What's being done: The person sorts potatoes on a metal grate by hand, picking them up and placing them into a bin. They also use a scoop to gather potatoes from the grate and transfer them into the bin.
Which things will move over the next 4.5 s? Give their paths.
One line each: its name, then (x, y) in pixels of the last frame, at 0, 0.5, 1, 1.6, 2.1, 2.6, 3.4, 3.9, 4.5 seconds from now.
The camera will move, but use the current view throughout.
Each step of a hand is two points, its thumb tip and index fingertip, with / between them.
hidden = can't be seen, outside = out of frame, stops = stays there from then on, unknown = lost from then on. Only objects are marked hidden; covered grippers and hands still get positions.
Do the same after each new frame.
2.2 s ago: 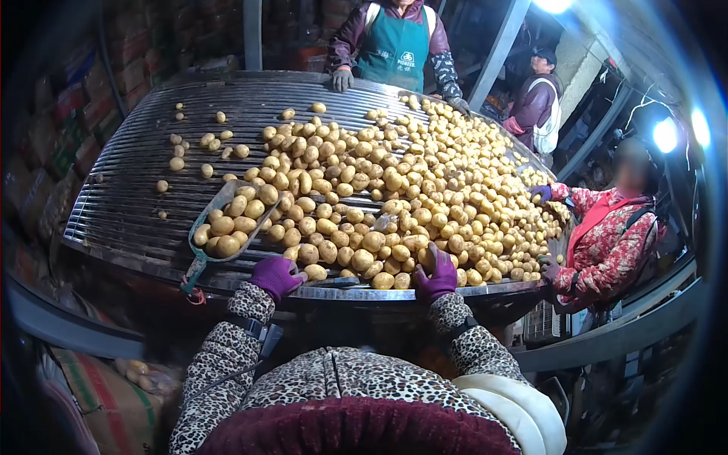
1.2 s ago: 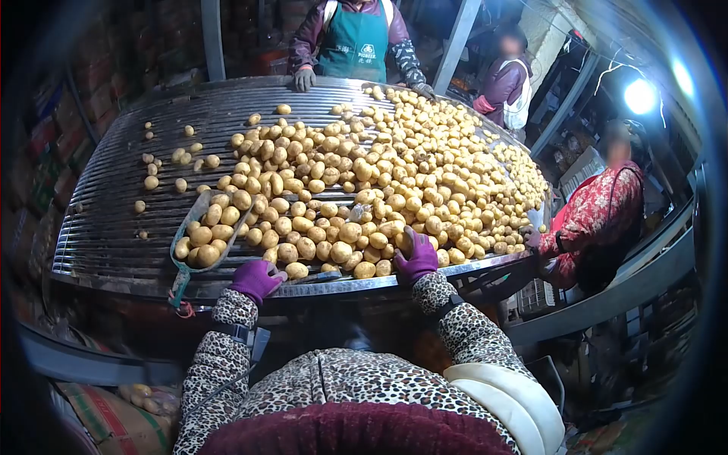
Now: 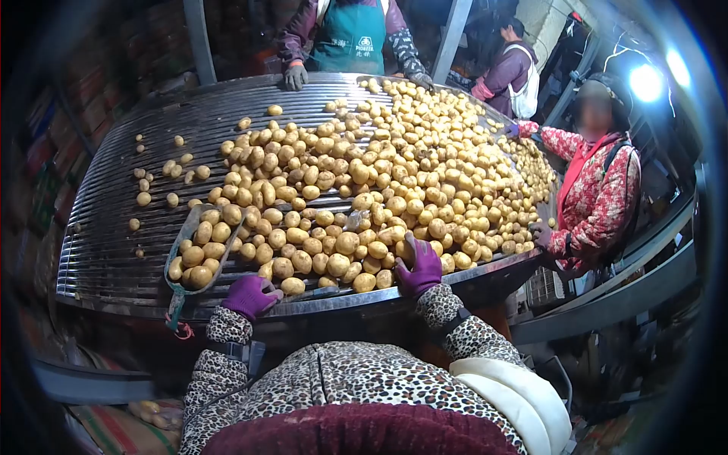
left hand: (282, 297)/(269, 297) (281, 294)/(271, 296) (282, 294)/(272, 295) (283, 294)/(273, 294) (280, 295)/(272, 292) (156, 288)/(146, 274) (173, 278)/(181, 274) (170, 287)/(180, 284) (190, 284)/(204, 285)

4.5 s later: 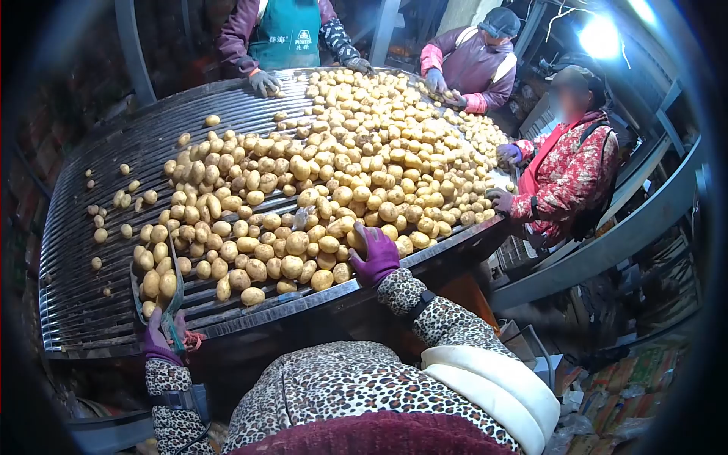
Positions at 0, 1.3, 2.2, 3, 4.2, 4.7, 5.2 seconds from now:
metal scoop with teal handle: (158, 279) (185, 268) (260, 216) (252, 209) (250, 215) stops
long yellow potato: (356, 241) (356, 241) (328, 180) (243, 208) (236, 213) stops
round brownish potato: hidden hidden hidden hidden (354, 158) (337, 152) (327, 163)
left hand: (154, 307)/(169, 306) (188, 308)/(188, 301) (244, 256)/(240, 248) (239, 252)/(231, 246) (241, 256)/(234, 250) stops
right hand: (351, 253)/(358, 223) (357, 252)/(358, 223) (334, 161)/(317, 172) (353, 134)/(351, 122) (356, 164)/(345, 152) (349, 134)/(331, 151) (331, 161)/(319, 161)

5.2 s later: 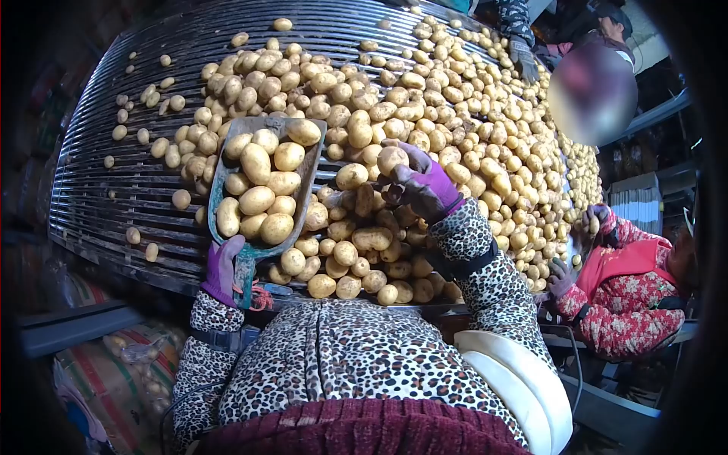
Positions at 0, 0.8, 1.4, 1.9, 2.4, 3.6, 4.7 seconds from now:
metal scoop with teal handle: (265, 188) (273, 206) (410, 333) (460, 362) (390, 343) (243, 218) (243, 221)
long yellow potato: (255, 164) (274, 180) (421, 319) (471, 351) (411, 334) (234, 199) (236, 199)
left hand: (238, 236)/(237, 213) (242, 251)/(242, 225) (347, 357)/(360, 317) (417, 383)/(430, 350) (337, 368)/(350, 321) (211, 278)/(214, 252) (216, 281)/(218, 266)
right hand: (397, 167)/(385, 146) (443, 239)/(442, 212) (411, 388)/(426, 350) (441, 396)/(453, 365) (395, 375)/(402, 345) (479, 232)/(480, 208) (413, 201)/(415, 182)

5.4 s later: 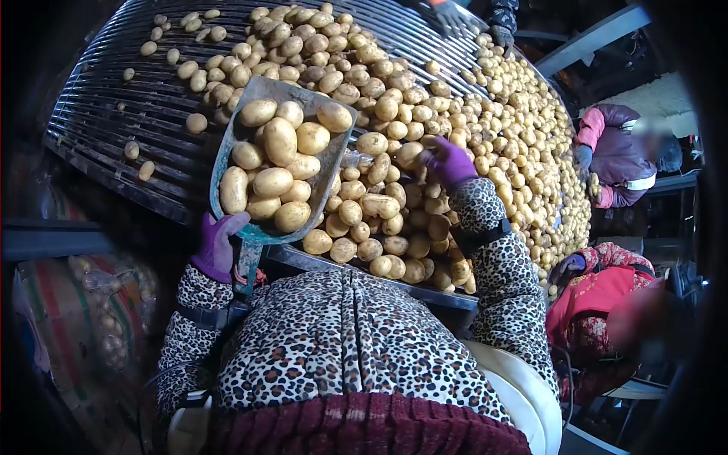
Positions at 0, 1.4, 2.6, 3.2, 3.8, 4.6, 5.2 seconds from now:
long yellow potato: (280, 141) (268, 137) (278, 137) (292, 127) (276, 134) (271, 137) (282, 135)
oval yellow potato: (411, 156) (305, 174) (317, 175) (316, 171) (315, 168) (309, 171) (319, 170)
large round potato: hidden (437, 245) (421, 246) (256, 213) (254, 211) (247, 216) (263, 212)
large oval potato: hidden hidden hidden hidden hidden (413, 265) (277, 184)
left hand: (243, 213)/(244, 201) (233, 211)/(239, 197) (237, 215)/(244, 213) (246, 205)/(245, 204) (228, 206)/(235, 202) (227, 209)/(239, 200) (236, 204)/(237, 206)
right hand: (424, 155)/(427, 143) (444, 248)/(436, 229) (421, 251)/(419, 226) (260, 220)/(255, 187) (449, 222)/(454, 201) (408, 277)/(408, 249) (302, 202)/(294, 161)

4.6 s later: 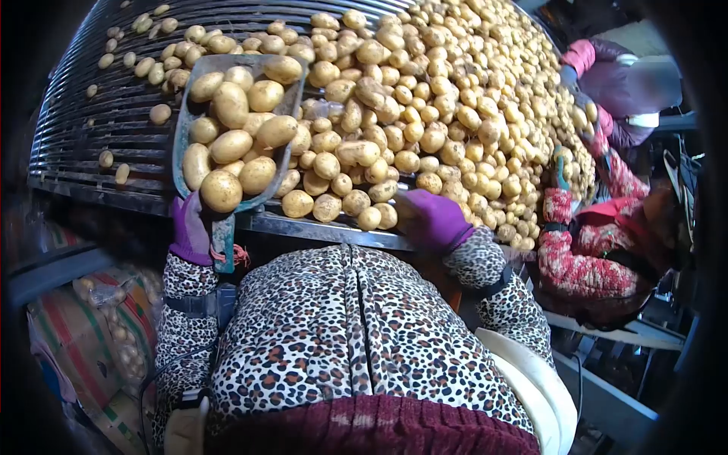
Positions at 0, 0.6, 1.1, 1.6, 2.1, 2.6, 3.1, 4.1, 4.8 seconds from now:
oval yellow potato: (276, 131) (286, 126) (295, 123) (284, 127) (283, 127) (285, 124) (287, 129) hidden (292, 126)
large round potato: (221, 191) (237, 184) (235, 183) (224, 188) (225, 185) (227, 182) (230, 188) (240, 186) (232, 185)
large oval potato: (407, 213) (230, 145) (266, 136) (253, 141) (253, 141) (257, 138) (260, 144) (270, 140) (263, 140)
plump yellow potato: hidden hidden hidden (438, 221) (438, 221) (400, 215) (422, 195) (257, 73) (270, 99)
right hand: (404, 227)/(399, 196) (258, 157)/(245, 117) (347, 159)/(345, 107) (435, 234)/(440, 204) (413, 232)/(428, 193) (387, 230)/(394, 195) (409, 200)/(408, 170) (267, 91)/(275, 52) (463, 124)/(472, 92)

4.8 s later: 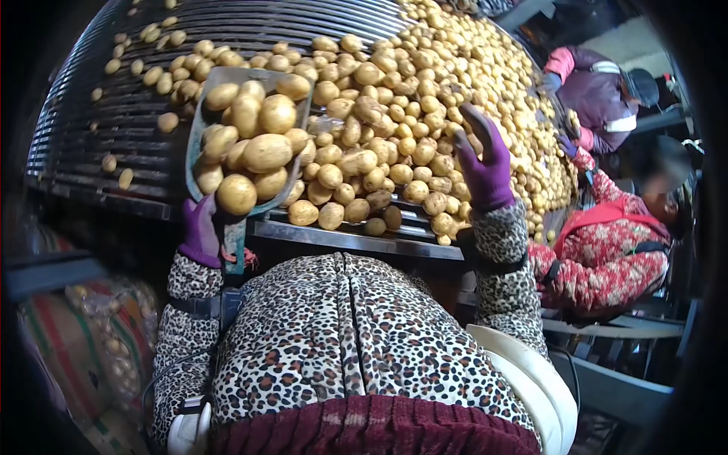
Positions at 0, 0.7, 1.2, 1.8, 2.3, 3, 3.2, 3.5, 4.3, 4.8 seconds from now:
long yellow potato: (247, 115) (244, 116) (254, 115) (254, 118) (254, 121) (239, 122) (239, 125) (242, 125) (257, 125) (258, 124)
oval yellow potato: (295, 141) (291, 142) (304, 143) (304, 145) (303, 148) (284, 150) (285, 153) (287, 154) hidden hidden
large round potato: (237, 195) (235, 195) (247, 195) (263, 187) (245, 201) (228, 205) (230, 208) (233, 210) (248, 215) (250, 216)
large oval potato: (267, 152) (264, 154) (280, 155) (290, 148) (274, 161) (255, 165) (257, 167) (260, 169) (281, 172) (284, 174)
plump yellow potato: (278, 114) (276, 115) (282, 116) (288, 119) (292, 121) (274, 121) (275, 125) (277, 125) hidden hidden
dirt-speckled potato: hidden (422, 179) (407, 158) (199, 117) (214, 123) (197, 126) (198, 128) (200, 128) (210, 128) (213, 125)
pair of potatoes: hidden hidden hidden hidden (446, 211) (437, 211) (434, 209) (446, 200) (283, 56) (268, 49)
left hand: (211, 190)/(215, 184) (208, 193)/(212, 190) (221, 190)/(217, 195) (232, 172)/(236, 170) (224, 196)/(235, 188) (207, 203)/(211, 189) (209, 202)/(215, 189) (212, 205)/(218, 194) (221, 209)/(217, 208) (224, 205)/(218, 208)
right hand: (451, 136)/(458, 108) (412, 195)/(411, 188) (398, 165)/(405, 145) (212, 127)/(186, 107) (506, 191)/(514, 174) (440, 218)/(429, 196) (438, 222)/(427, 199) (444, 218)/(450, 168) (276, 76)/(280, 16) (266, 62)/(260, 23)

